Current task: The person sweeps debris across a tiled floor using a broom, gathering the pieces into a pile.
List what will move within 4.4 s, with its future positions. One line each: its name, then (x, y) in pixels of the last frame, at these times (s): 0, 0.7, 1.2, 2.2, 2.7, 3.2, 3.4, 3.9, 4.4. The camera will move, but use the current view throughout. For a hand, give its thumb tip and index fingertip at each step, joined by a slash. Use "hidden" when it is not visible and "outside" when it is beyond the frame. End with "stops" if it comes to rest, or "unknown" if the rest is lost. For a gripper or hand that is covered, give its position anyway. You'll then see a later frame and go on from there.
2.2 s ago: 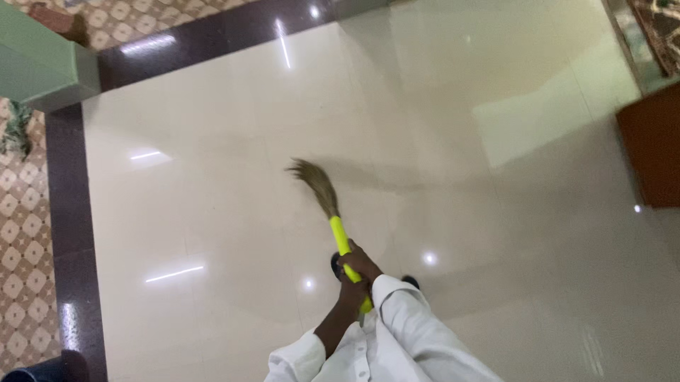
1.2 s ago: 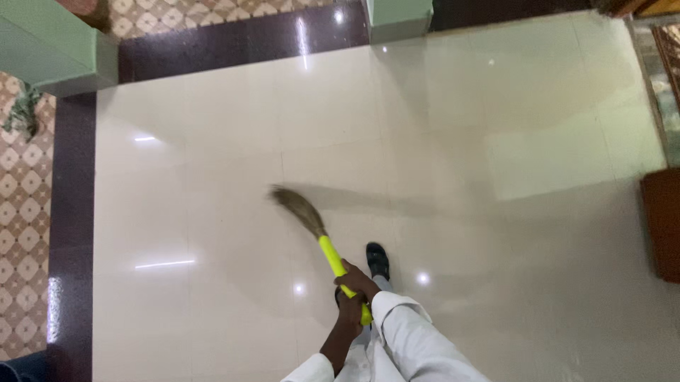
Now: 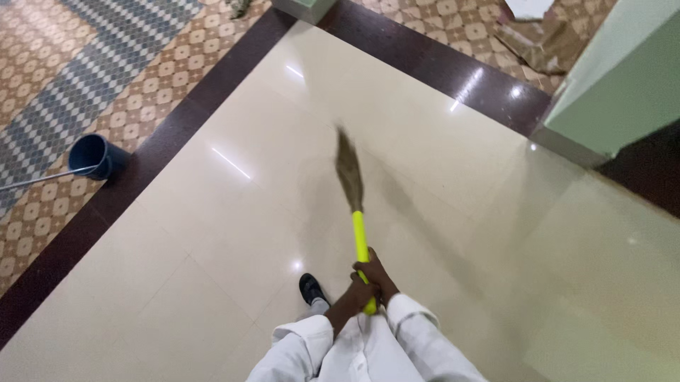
grass broom with neon yellow handle: (358, 216) (355, 273) (321, 206) (285, 198) (308, 229) (298, 152) (357, 160) (399, 210) (385, 128)
left hand: (379, 285)/(363, 276) (356, 287)/(353, 293) (330, 267)/(322, 261) (294, 260)/(292, 250) (308, 250)/(311, 255) (322, 208)/(305, 194) (350, 217)/(350, 208) (375, 233)/(371, 237) (371, 199)/(378, 190)
right hand: (353, 265)/(362, 247) (336, 279)/(335, 282) (309, 247)/(326, 235) (273, 243)/(289, 233) (297, 251)/(303, 258) (295, 196)/(299, 195) (334, 193)/(337, 198) (373, 214)/(371, 220) (365, 161)/(377, 156)

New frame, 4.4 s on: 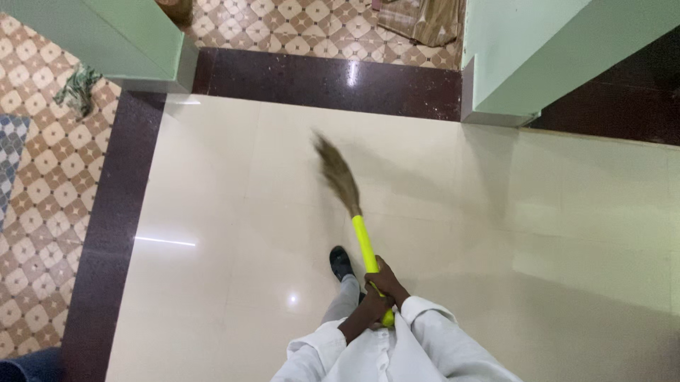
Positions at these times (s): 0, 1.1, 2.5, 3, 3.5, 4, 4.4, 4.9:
grass broom with neon yellow handle: (358, 222) (317, 156) (278, 148) (195, 161) (238, 179) (165, 180) (213, 171) (117, 233)
left hand: (389, 310)/(389, 294) (368, 193)/(365, 190) (294, 182)/(297, 186) (260, 175)/(251, 183) (263, 185)/(261, 195) (238, 182)/(228, 196) (228, 189)/(228, 193) (181, 206)/(185, 206)
right hand: (363, 275)/(367, 256) (338, 195)/(338, 185) (274, 183)/(283, 186) (234, 187)/(235, 181) (242, 200)/(247, 202) (207, 197)/(213, 196) (212, 199)/(222, 203) (166, 233)/(164, 226)

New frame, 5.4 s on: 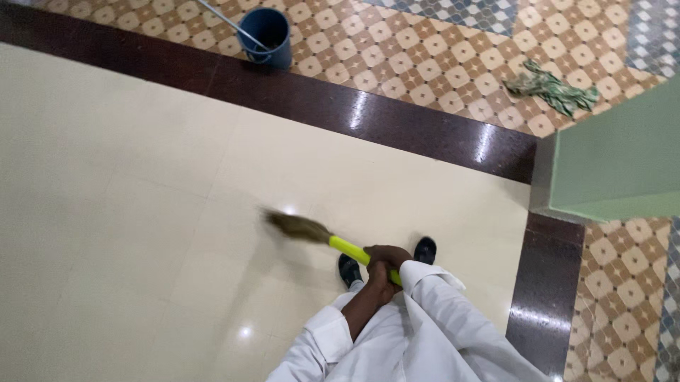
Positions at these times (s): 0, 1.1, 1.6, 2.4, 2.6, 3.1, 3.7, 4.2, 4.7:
grass broom with neon yellow handle: (335, 242) (388, 212) (509, 157) (502, 150) (518, 178) (428, 121) (517, 123) (484, 117) (540, 135)
left hand: (401, 266)/(399, 261) (447, 225)/(448, 223) (472, 217)/(467, 207) (488, 212)/(479, 199) (488, 221)/(485, 216) (466, 172)/(453, 167) (495, 162)/(486, 168) (515, 165)/(493, 169) (539, 177)/(533, 175)
right hand: (366, 258)/(370, 251) (418, 238)/(406, 218) (463, 187)/(463, 194) (476, 183)/(482, 182) (481, 191)/(481, 198) (438, 160)/(436, 157) (487, 143)/(492, 145) (490, 156)/(487, 155) (518, 156)/(518, 164)

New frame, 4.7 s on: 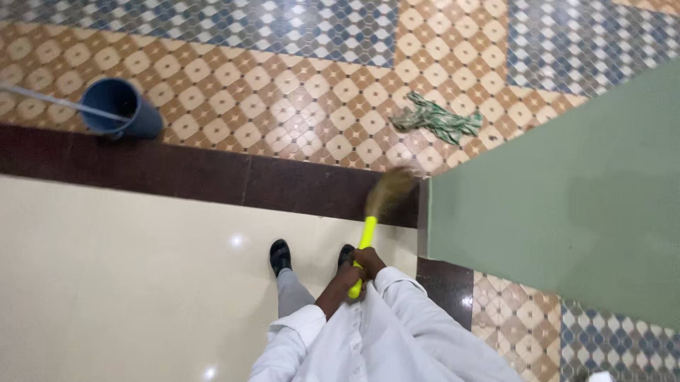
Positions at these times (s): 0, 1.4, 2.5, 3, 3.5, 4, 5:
grass broom with neon yellow handle: (371, 221) (249, 201) (178, 194) (172, 217) (73, 276) (51, 255) outside
left hand: (368, 273)/(367, 266) (301, 257)/(286, 255) (231, 256)/(224, 250) (210, 227)/(212, 230) (156, 236)/(158, 245) (94, 249)/(96, 249) (22, 301)/(33, 304)
right hand: (350, 248)/(354, 254) (274, 252)/(275, 229) (205, 251)/(213, 227) (181, 241)/(193, 239) (148, 269)/(132, 256) (91, 273)/(105, 270) (22, 343)/(40, 330)

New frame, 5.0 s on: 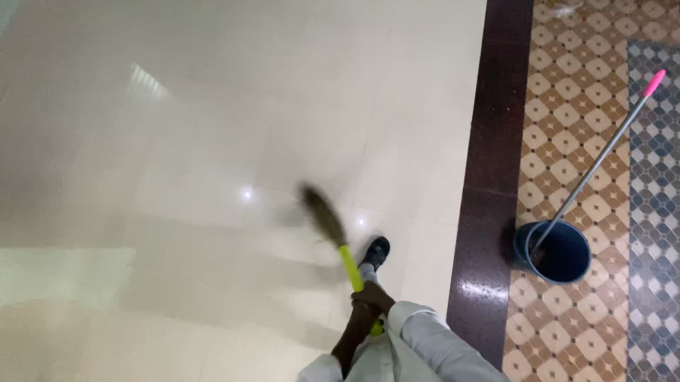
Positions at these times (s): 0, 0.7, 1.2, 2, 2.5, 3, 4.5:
grass broom with neon yellow handle: (344, 251) (350, 163) (366, 163) (296, 101) (378, 46) (347, 7) outside
left hand: (387, 306)/(379, 296) (382, 236)/(378, 233) (365, 199)/(366, 205) (341, 138)/(337, 137) (366, 75)/(367, 72) (377, 42)/(378, 44) outside
right hand: (345, 293)/(352, 295) (348, 217)/(355, 202) (340, 185)/(346, 186) (309, 134)/(318, 129) (352, 75)/(355, 82) (348, 33)/(354, 39) outside

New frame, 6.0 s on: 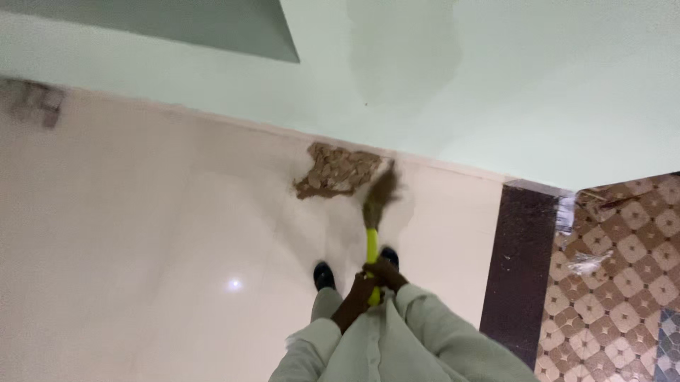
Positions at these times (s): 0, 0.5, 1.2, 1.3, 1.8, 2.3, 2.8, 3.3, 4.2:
grass broom with neon yellow handle: (372, 231) (341, 218) (398, 213) (409, 217) (390, 225) (433, 232) (406, 224) (387, 250) (368, 249)
left hand: (381, 277)/(370, 272) (380, 257)/(367, 252) (413, 277)/(400, 263) (415, 280)/(405, 263) (412, 276)/(402, 266) (422, 280)/(421, 270) (412, 281)/(406, 270) (404, 285)/(396, 282) (390, 285)/(382, 284)
right hand: (360, 276)/(360, 266) (355, 254)/(357, 236) (390, 256)/(394, 246) (394, 256)/(401, 248) (386, 260)/(389, 254) (406, 259)/(416, 256) (394, 258)/(396, 260) (381, 282)/(377, 280) (363, 270)/(364, 274)

